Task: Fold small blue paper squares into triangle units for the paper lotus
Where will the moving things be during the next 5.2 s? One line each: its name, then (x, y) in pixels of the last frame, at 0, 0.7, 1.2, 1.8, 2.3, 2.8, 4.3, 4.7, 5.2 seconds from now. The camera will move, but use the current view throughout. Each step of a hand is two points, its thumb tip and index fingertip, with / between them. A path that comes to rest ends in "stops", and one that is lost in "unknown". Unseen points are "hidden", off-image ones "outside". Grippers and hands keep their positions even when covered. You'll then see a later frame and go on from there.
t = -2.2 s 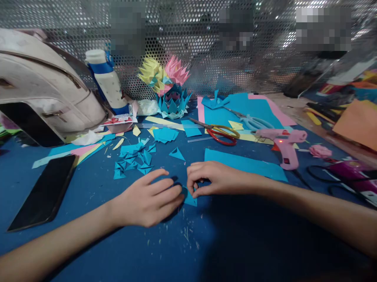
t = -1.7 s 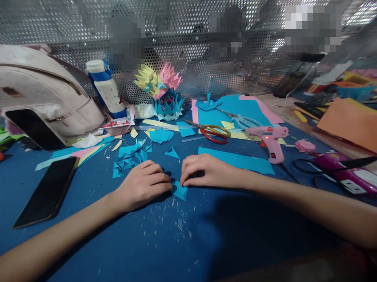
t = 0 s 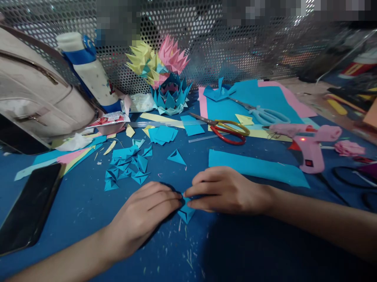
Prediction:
small blue folded paper piece: (186, 211) (185, 209) (186, 210) (185, 210) (185, 209) (187, 211) (192, 211) (196, 225) (197, 215)
left hand: (174, 212)/(187, 206) (173, 205)/(181, 204) (171, 211)/(183, 204) (171, 210)/(182, 204) (169, 216)/(180, 209) (166, 209)/(178, 202) (182, 226)/(190, 217) (179, 238)/(193, 225) outside/(205, 226)
right hand: (201, 204)/(190, 207) (201, 209)/(189, 205) (202, 209)/(189, 209) (201, 209)/(190, 205) (200, 206)/(190, 204) (197, 208)/(192, 205) (191, 198)/(175, 193) (197, 211)/(195, 209) (196, 209)/(200, 209)

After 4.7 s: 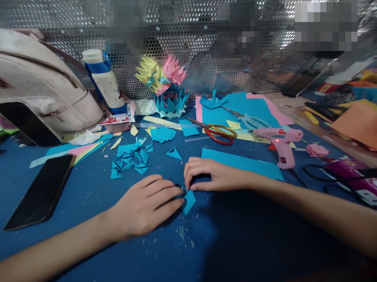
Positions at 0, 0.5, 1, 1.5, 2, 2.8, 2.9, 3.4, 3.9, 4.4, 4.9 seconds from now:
small blue folded paper piece: (188, 201) (190, 197) (191, 196) (191, 197) (191, 196) (190, 193) (189, 194) (190, 194) (189, 197) (189, 197) (186, 195)
left hand: (175, 207)/(186, 201) (192, 249)/(196, 205) (194, 244)/(197, 204) (194, 245)/(197, 205) (194, 243)/(200, 203) (189, 243)/(199, 205) (189, 241)/(199, 204) (189, 242)/(199, 205) (187, 230)/(194, 208) (187, 229)/(194, 208) (187, 232)/(195, 206)
right hand: (189, 191)/(188, 191) (190, 193)/(193, 193) (190, 192)/(192, 192) (189, 192)/(192, 192) (189, 195)/(192, 192) (204, 197)/(197, 197) (206, 200)/(196, 198) (201, 193)/(194, 194) (199, 199)/(202, 197) (191, 192)/(190, 192) (197, 201)/(196, 195)

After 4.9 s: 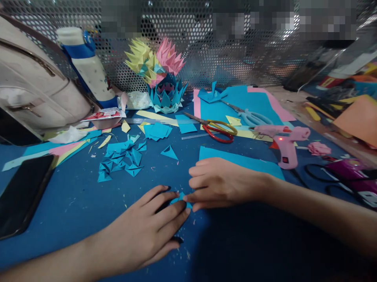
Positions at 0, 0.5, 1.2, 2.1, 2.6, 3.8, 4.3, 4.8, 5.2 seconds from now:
small blue folded paper piece: (181, 201) (186, 203) (182, 213) (176, 210) (178, 213) (175, 209) (173, 206) (175, 210) (174, 209)
left hand: (181, 244)/(191, 213) (179, 234)/(193, 215) (176, 205)/(176, 207) (176, 200)/(168, 203) (169, 208)/(176, 215) (167, 202)/(166, 202) (168, 198)/(166, 199) (170, 210)/(173, 213) (169, 216)/(174, 214)
right hand: (193, 208)/(193, 199) (196, 214)/(201, 206) (179, 202)/(181, 199) (180, 205)/(184, 201) (186, 212)/(182, 210) (182, 200)/(183, 199) (180, 212)/(180, 206) (178, 202)/(181, 201) (177, 200)/(179, 201)

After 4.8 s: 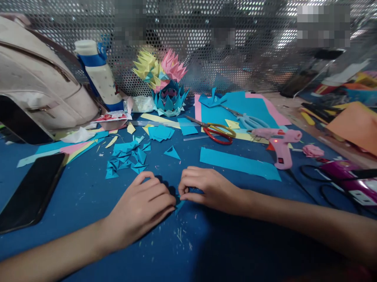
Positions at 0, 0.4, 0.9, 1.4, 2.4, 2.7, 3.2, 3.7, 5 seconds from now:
small blue folded paper piece: (179, 204) (178, 203) (180, 199) (179, 199) (179, 203) (178, 204) (148, 195) (151, 186) (153, 191)
left hand: (175, 203)/(177, 206) (174, 208)/(178, 208) (173, 218)/(178, 213) (181, 230)/(184, 216) (167, 194)/(173, 198) (165, 195)/(166, 196) (138, 200)/(137, 191) (137, 189)/(136, 179) (147, 189)/(150, 179)
right hand: (181, 197)/(184, 197) (181, 196)/(182, 197) (188, 194)/(184, 196) (189, 201)/(191, 202) (186, 205)/(185, 200) (192, 206)/(191, 206) (154, 204)/(161, 198) (158, 197)/(161, 197) (153, 206)/(155, 201)

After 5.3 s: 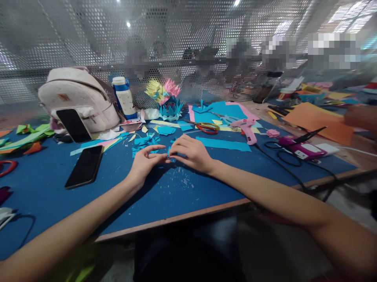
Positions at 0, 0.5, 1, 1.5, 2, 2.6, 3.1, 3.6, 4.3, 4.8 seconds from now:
small blue folded paper piece: (169, 153) (168, 157) (169, 157) (169, 157) (170, 158) (170, 155) (168, 151) (169, 152) (170, 156) (170, 160)
right hand: (171, 156)/(169, 155) (169, 157)/(169, 155) (169, 157)/(169, 156) (170, 156)/(170, 155) (170, 155)/(168, 150) (172, 152)/(174, 154) (172, 150)/(173, 149) (173, 149)/(174, 148) (170, 155)/(171, 155) (169, 160)/(172, 157)

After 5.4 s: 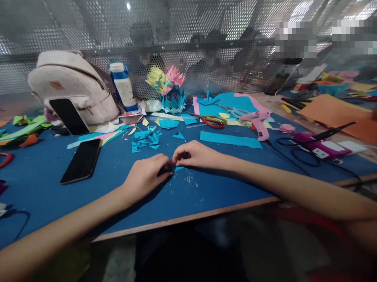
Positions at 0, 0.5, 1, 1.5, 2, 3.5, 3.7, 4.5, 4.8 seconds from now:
small blue folded paper piece: (178, 168) (178, 167) (178, 163) (177, 160) (177, 161) (178, 163) (178, 162) (178, 164) (176, 159)
right hand: (177, 164)/(174, 165) (178, 163)/(177, 166) (180, 159)/(178, 161) (183, 154)/(183, 163) (183, 153)/(183, 163) (183, 161)/(185, 163) (183, 159)/(185, 162) (185, 163)/(186, 164) (182, 159)/(183, 159)

